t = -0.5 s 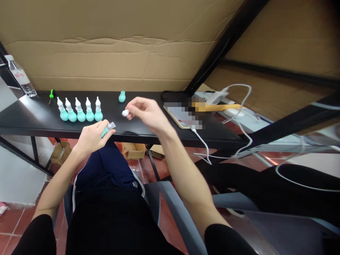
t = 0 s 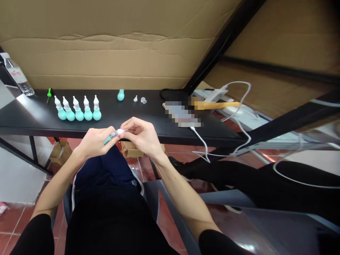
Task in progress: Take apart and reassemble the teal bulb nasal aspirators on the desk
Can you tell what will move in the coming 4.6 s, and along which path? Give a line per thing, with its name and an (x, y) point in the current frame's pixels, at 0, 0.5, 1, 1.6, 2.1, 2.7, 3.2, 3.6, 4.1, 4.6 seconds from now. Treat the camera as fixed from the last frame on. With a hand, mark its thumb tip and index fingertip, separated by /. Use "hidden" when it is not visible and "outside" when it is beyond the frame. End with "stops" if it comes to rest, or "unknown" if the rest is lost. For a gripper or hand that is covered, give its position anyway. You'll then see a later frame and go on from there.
teal aspirator bulb with clear collar: (109, 139) (113, 140) (111, 141) (108, 142) (103, 145) (98, 152) (114, 115) (108, 113) stops
white nozzle tip: (121, 132) (119, 139) (119, 138) (118, 137) (117, 146) (123, 117) (127, 98) (108, 99) stops
left hand: (117, 136)/(109, 139) (113, 140)/(106, 145) (107, 140)/(107, 147) (117, 140)/(109, 144) (120, 153)/(116, 155) (122, 150)/(115, 156) (112, 129)/(110, 121) (112, 137)/(110, 128) stops
right hand: (115, 134)/(123, 133) (120, 137)/(122, 145) (119, 139)/(116, 144) (119, 136)/(110, 139) (120, 144)/(107, 140) (120, 143)/(104, 140) (120, 103)/(117, 93) (108, 102)/(105, 96) (106, 104)/(102, 97) (133, 87)/(127, 85)

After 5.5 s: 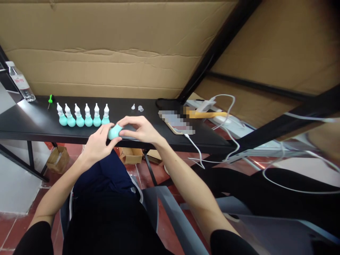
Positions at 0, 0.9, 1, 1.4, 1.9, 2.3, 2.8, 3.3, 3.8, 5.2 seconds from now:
teal aspirator bulb: (115, 132) (114, 134) (116, 135) (117, 133) (117, 132) (116, 135) (117, 136) (122, 140) (121, 139) (126, 145)
clear plastic collar: (141, 108) (131, 125) (130, 127) (128, 127) (130, 127) (132, 127) (128, 134) (136, 137) (131, 138) hidden
left hand: (118, 137)/(114, 125) (115, 135)/(115, 131) (116, 136)/(117, 132) (121, 138)/(116, 129) (117, 136)/(116, 128) (116, 135)/(115, 130) (113, 135)/(115, 131) (124, 144)/(120, 134) (116, 139)/(118, 136) (118, 143)/(119, 143)
right hand: (120, 131)/(120, 127) (128, 124)/(131, 120) (127, 128)/(132, 126) (129, 127)/(135, 125) (129, 128)/(134, 123) (131, 126)/(130, 123) (126, 129)/(124, 132) (133, 123)/(131, 137) (133, 121)/(130, 138) (133, 134)/(126, 132)

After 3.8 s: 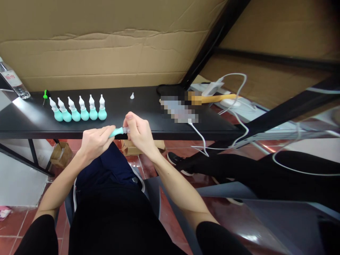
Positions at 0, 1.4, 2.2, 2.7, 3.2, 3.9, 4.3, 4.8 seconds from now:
teal aspirator bulb: (116, 132) (122, 137) (112, 136) (117, 136) stops
left hand: (112, 133)/(115, 129) (115, 137)/(117, 136) (109, 135)/(116, 133) (111, 137)/(122, 130) (113, 139)/(125, 130) (113, 134)/(118, 129) (114, 134)/(117, 135) (116, 134)/(118, 134)
right hand: (127, 112)/(127, 131) (130, 126)/(123, 124) (121, 130)/(115, 128) (126, 129)/(116, 126) (126, 128)/(116, 125) (124, 115)/(121, 123) (124, 116)/(122, 121) (125, 113)/(119, 127)

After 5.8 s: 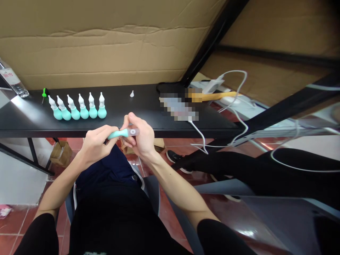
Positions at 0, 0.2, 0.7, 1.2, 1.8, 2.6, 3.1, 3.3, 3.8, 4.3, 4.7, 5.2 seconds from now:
teal aspirator bulb: (117, 134) (118, 134) (116, 132) (110, 128) (108, 127) (106, 127) (106, 127) (109, 127) (110, 127) (109, 131) (106, 130) (106, 130)
clear plastic collar: (133, 132) (133, 132) (130, 126) (124, 121) (121, 122) (120, 124) (120, 124) (121, 124) (120, 125) (122, 126) (120, 126) (119, 126)
white nozzle tip: (132, 94) (132, 94) (132, 94) (132, 95) (128, 118) (128, 123) stops
left hand: (118, 133)/(119, 135) (118, 133)/(119, 136) (117, 132)/(115, 133) (113, 129)/(111, 129) (112, 129)/(108, 128) (109, 128)/(107, 128) (108, 128)/(107, 126) (109, 128)/(107, 128) (106, 127)/(105, 130) (109, 130)/(110, 133) stops
right hand: (126, 109)/(124, 131) (127, 108)/(124, 131) (129, 96)/(132, 107) (129, 96)/(129, 96) (125, 119)/(129, 117) (124, 123)/(126, 123) (122, 121)/(124, 126) (123, 119)/(124, 127) (122, 119)/(125, 130) (125, 119)/(125, 127) (122, 122)/(123, 129) (122, 122)/(121, 126)

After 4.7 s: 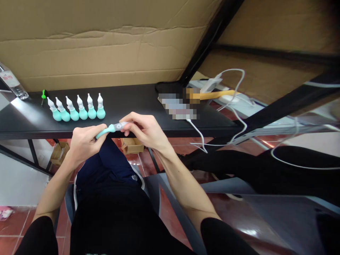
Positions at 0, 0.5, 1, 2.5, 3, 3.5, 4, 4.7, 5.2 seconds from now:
teal aspirator bulb: (105, 131) (104, 131) (103, 133) (108, 132) (111, 133) (116, 125) (118, 125) (119, 128) (120, 132)
clear plastic collar: (118, 127) (118, 126) (117, 126) (121, 122) (122, 120) (130, 114) (131, 113) (132, 116) (133, 118)
white nozzle tip: (124, 126) (124, 124) (124, 124) (129, 116) (129, 113) (137, 108) (136, 108) (137, 111) (139, 113)
left hand: (106, 130)/(106, 135) (107, 131)/(107, 135) (108, 133)/(109, 133) (116, 131)/(107, 137) (127, 142)/(109, 138) (123, 136)/(113, 124) (117, 134)/(114, 133) (118, 135)/(114, 137) (125, 141)/(114, 144)
right hand: (120, 123)/(121, 130) (120, 123)/(120, 127) (121, 123)/(119, 127) (112, 129)/(116, 124) (114, 127)/(118, 122) (122, 120)/(123, 113) (116, 134)/(121, 111) (115, 136)/(125, 116) (124, 137)/(125, 119)

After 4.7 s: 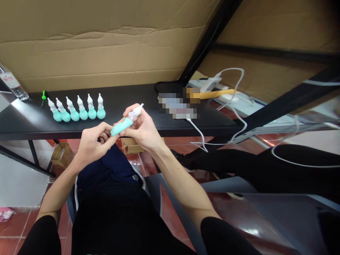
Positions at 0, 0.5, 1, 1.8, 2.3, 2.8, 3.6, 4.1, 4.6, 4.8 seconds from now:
teal aspirator bulb with clear collar: (101, 113) (101, 113) (101, 113) (101, 113) (101, 113) (99, 114) (104, 114) (116, 129) (122, 139) (114, 136)
white nozzle tip: (100, 99) (100, 99) (100, 99) (100, 99) (100, 99) (99, 100) (111, 97) (130, 110) (126, 120) (125, 119)
teal aspirator bulb: (120, 128) (121, 132) (118, 131) (112, 110) (110, 114) (110, 115) (114, 116) (125, 132) (129, 134) (124, 135)
clear plastic collar: (132, 116) (134, 118) (130, 116) (114, 101) (110, 105) (110, 107) (116, 105) (132, 124) (132, 132) (132, 131)
white nozzle tip: (138, 110) (139, 112) (135, 112) (115, 96) (111, 99) (111, 100) (117, 98) (137, 119) (137, 129) (129, 130)
left hand: (119, 135)/(114, 137) (126, 141)/(114, 144) (112, 134)/(113, 138) (96, 123)/(99, 127) (52, 103)/(38, 96) (68, 117)/(50, 103) (71, 119)/(55, 105) (97, 124)/(86, 107) (133, 160)/(126, 122) (126, 156)/(119, 118)
right hand: (115, 136)/(125, 116) (124, 137)/(125, 119) (121, 131)/(118, 112) (110, 103)/(112, 93) (107, 111)/(108, 102) (98, 116)/(101, 101) (102, 110)/(104, 108) (116, 128)/(119, 124) (117, 139)/(119, 139) (108, 140)/(111, 136)

